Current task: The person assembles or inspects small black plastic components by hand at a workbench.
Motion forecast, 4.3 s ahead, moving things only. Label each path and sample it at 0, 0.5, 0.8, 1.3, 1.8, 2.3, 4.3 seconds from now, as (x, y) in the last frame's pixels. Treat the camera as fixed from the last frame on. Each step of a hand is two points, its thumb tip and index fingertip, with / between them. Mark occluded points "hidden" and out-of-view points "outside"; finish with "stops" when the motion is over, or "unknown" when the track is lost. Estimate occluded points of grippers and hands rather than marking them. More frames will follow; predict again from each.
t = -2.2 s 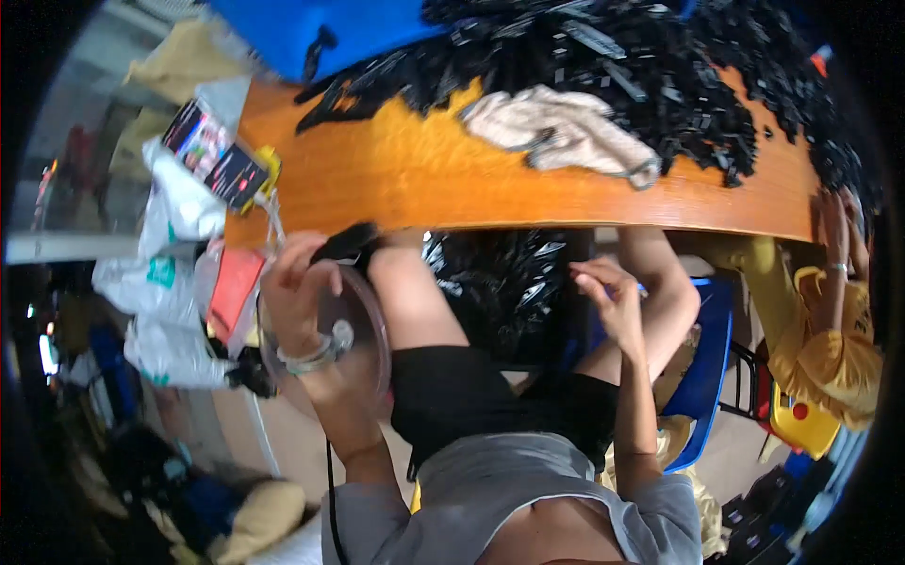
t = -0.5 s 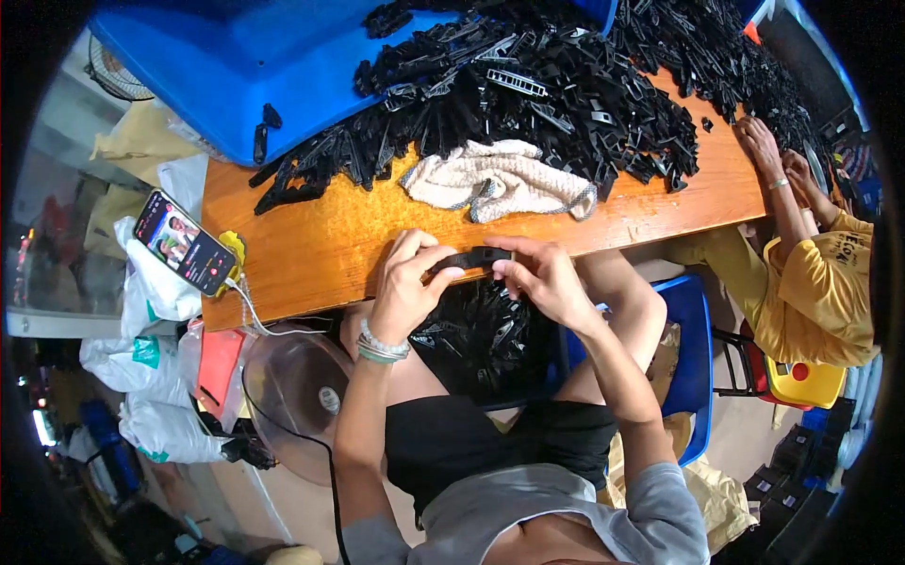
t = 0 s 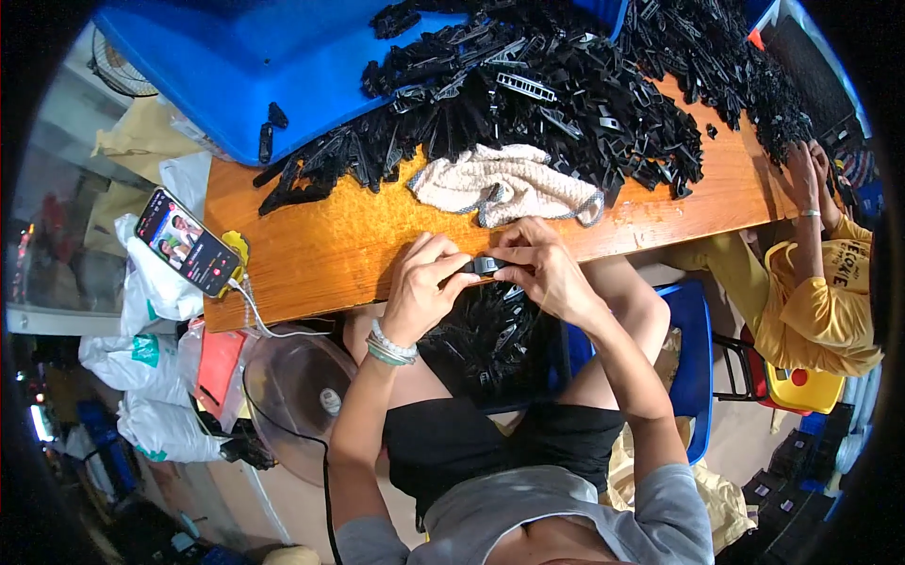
long black plastic clip body: hidden (390, 159) (388, 220) (330, 408) (337, 346) (502, 249) hidden
long black plastic clip body: (266, 143) (266, 143) (266, 143) (266, 143) (266, 143) (266, 143) (315, 422)
left hand: (473, 276)/(466, 259) (390, 171)/(373, 165) (381, 245)/(366, 237) (327, 415)/(326, 416) (314, 357)/(322, 334) (484, 258)/(483, 240) (308, 422)/(306, 422)
right hand: (502, 276)/(492, 254) (534, 325)/(526, 304) (544, 325)/(538, 313) (534, 334)/(528, 325) (627, 207)/(625, 193) (620, 195)/(621, 180) (501, 355)/(496, 342)

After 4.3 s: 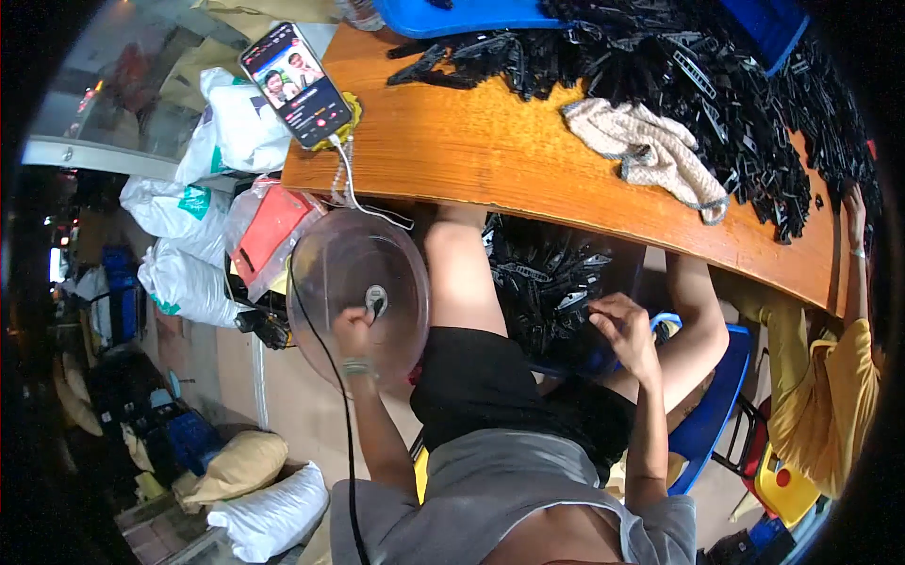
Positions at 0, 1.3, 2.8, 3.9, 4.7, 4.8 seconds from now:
long black plastic clip body: (373, 309) (636, 213) hidden hidden hidden hidden
long black plastic clip body: (472, 6) (472, 6) (461, 2) (399, 274) (658, 218) (658, 219)
small black plastic clip piece: hidden hidden hidden hidden (728, 212) (699, 215)
left hand: (363, 308)/(360, 307) (604, 211)/(609, 194) (465, 4)/outside (384, 281)/(388, 269) (639, 214)/(645, 200) (638, 221)/(646, 208)
right hand: (590, 318)/(590, 303) (672, 234)/(666, 219) (597, 306)/(600, 288) (586, 343)/(585, 331) (724, 217)/(732, 205) (691, 225)/(702, 199)

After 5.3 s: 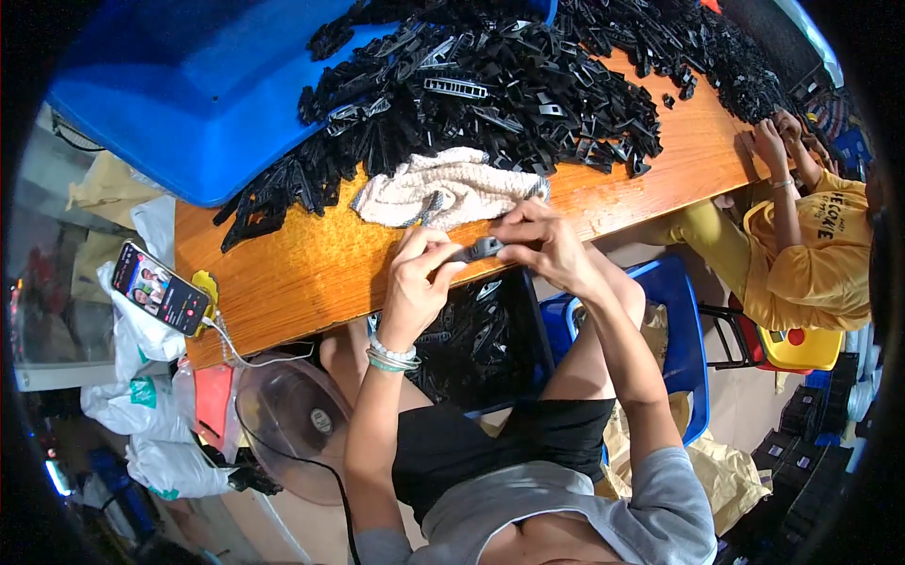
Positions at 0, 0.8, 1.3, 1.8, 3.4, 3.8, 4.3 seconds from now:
long black plastic clip body: hidden hidden (398, 122) (315, 362) (425, 268) hidden hidden
long black plastic clip body: hidden hidden hidden hidden hidden (304, 183) (277, 373)
left hand: (460, 264)/(457, 249) (430, 147)/(419, 141) (392, 140)/(384, 128) (310, 390)/(302, 388) (419, 277)/(415, 263) (327, 205)/(310, 197) (279, 402)/(270, 389)
right hand: (503, 257)/(495, 235) (559, 179)/(549, 163) (553, 190)/(548, 167) (567, 179)/(556, 159) (452, 276)/(445, 254) (490, 318)/(487, 293) (565, 235)/(558, 225)

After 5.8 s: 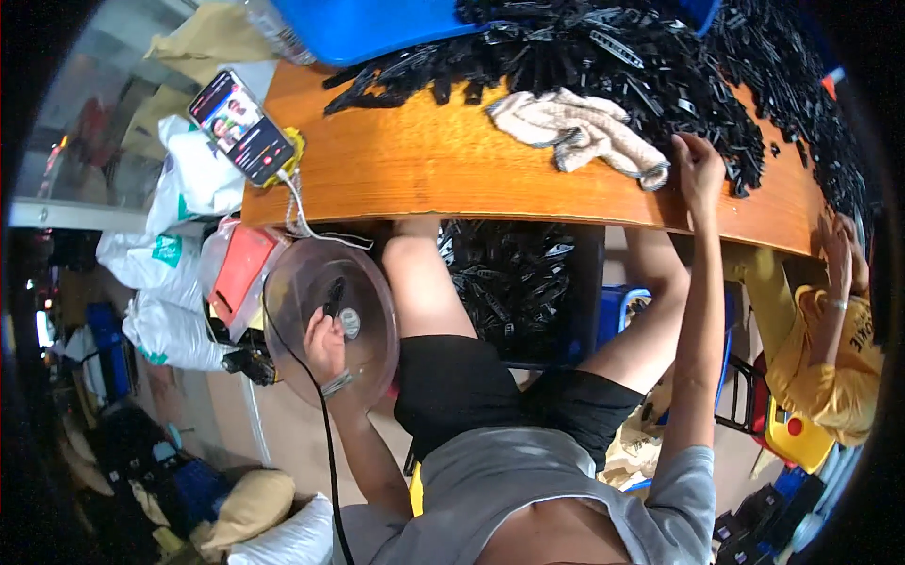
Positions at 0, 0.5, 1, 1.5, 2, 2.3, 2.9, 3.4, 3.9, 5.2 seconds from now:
cream cloth with grey trim: (580, 131) (580, 131) (580, 131) (580, 131) (580, 131) (585, 134) (582, 167) (539, 147) (506, 149) (529, 122)
long black plastic clip body: (334, 297) (329, 301) (531, 192) (533, 197) (534, 215) hidden hidden hidden hidden hidden
small black plastic clip piece: hidden hidden (584, 194) (567, 198) (548, 217) hidden hidden hidden hidden hidden
long black plastic clip body: hidden hidden hidden hidden hidden hidden hidden hidden (430, 109) (532, 193)
left hand: (320, 318)/(321, 305) (316, 314)/(318, 304) (505, 194)/(508, 181) unknown
right hand: (673, 136)/(678, 132) (676, 141)/(685, 121) (586, 204)/(589, 187) (571, 210)/(572, 189) (557, 222)/(558, 197) (548, 281)/(549, 264) (623, 212)/(623, 202) (609, 124)/(603, 112) (584, 123)/(585, 96) (569, 203)/(570, 182)

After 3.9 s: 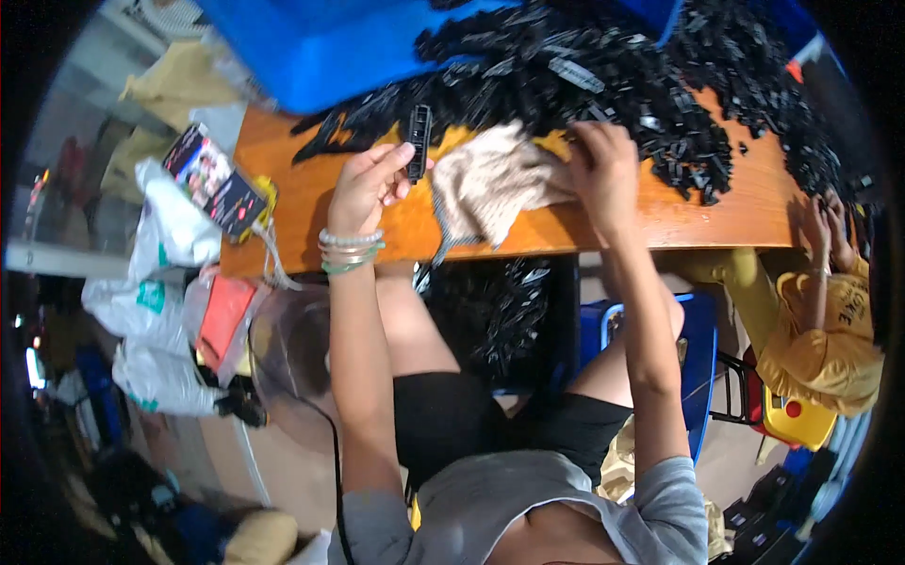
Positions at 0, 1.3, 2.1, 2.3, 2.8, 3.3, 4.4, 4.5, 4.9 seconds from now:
cream cloth with grey trim: (495, 179) (517, 150) stops
long black plastic clip body: (419, 141) (522, 224) (522, 241) (512, 307) hidden hidden hidden hidden hidden
small black plastic clip piece: hidden (551, 216) (543, 247) (529, 308) hidden hidden hidden hidden hidden
long black plastic clip body: hidden hidden hidden hidden (417, 158) (336, 351) (536, 219) (555, 232) (552, 223)
left hand: (404, 144)/(417, 152) (517, 229)/(518, 211) (522, 240)/(519, 224) (441, 151)/(440, 152) (400, 163)/(401, 170) (324, 344)/(327, 346) (526, 224)/(534, 201) (540, 233)/(545, 206) (540, 227)/(539, 203)
right hand: (573, 149)/(574, 122) (559, 232)/(560, 211) (552, 267)/(547, 243) (539, 320)/(536, 297) (636, 209)/(641, 197) (629, 177)/(636, 168) (644, 162)/(649, 148) (650, 163)/(653, 148) (632, 210)/(616, 187)

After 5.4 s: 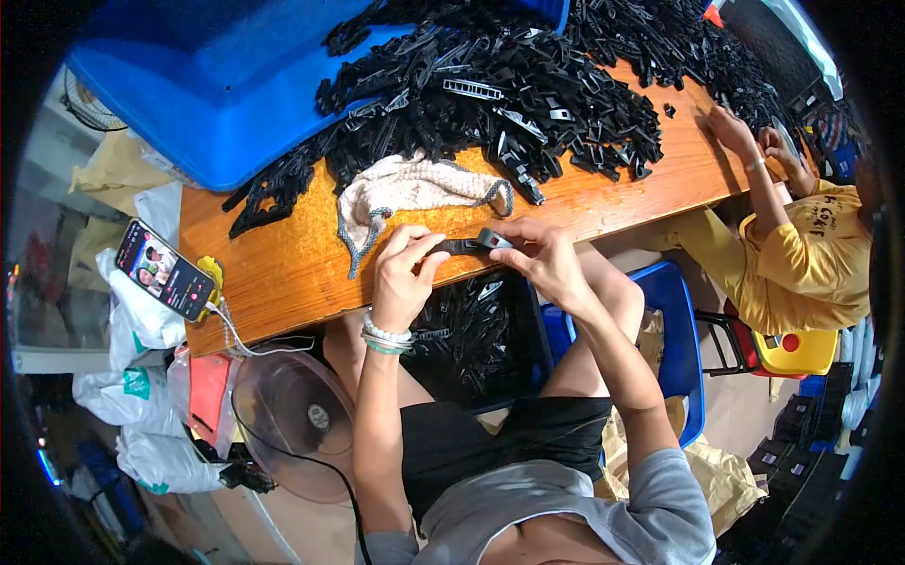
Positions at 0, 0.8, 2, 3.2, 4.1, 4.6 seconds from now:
long black plastic clip body: hidden hidden (309, 420) (453, 261) hidden hidden
left hand: (443, 254)/(438, 238) (507, 212)/(498, 201) (305, 432)/(305, 430) (446, 269)/(442, 254) (281, 192)/(273, 177) (303, 428)/(300, 420)
right hand: (496, 253)/(492, 221) (503, 308)/(499, 281) (558, 156)/(559, 143) (489, 258)/(479, 240) (510, 317)/(509, 306) (489, 325)/(486, 319)

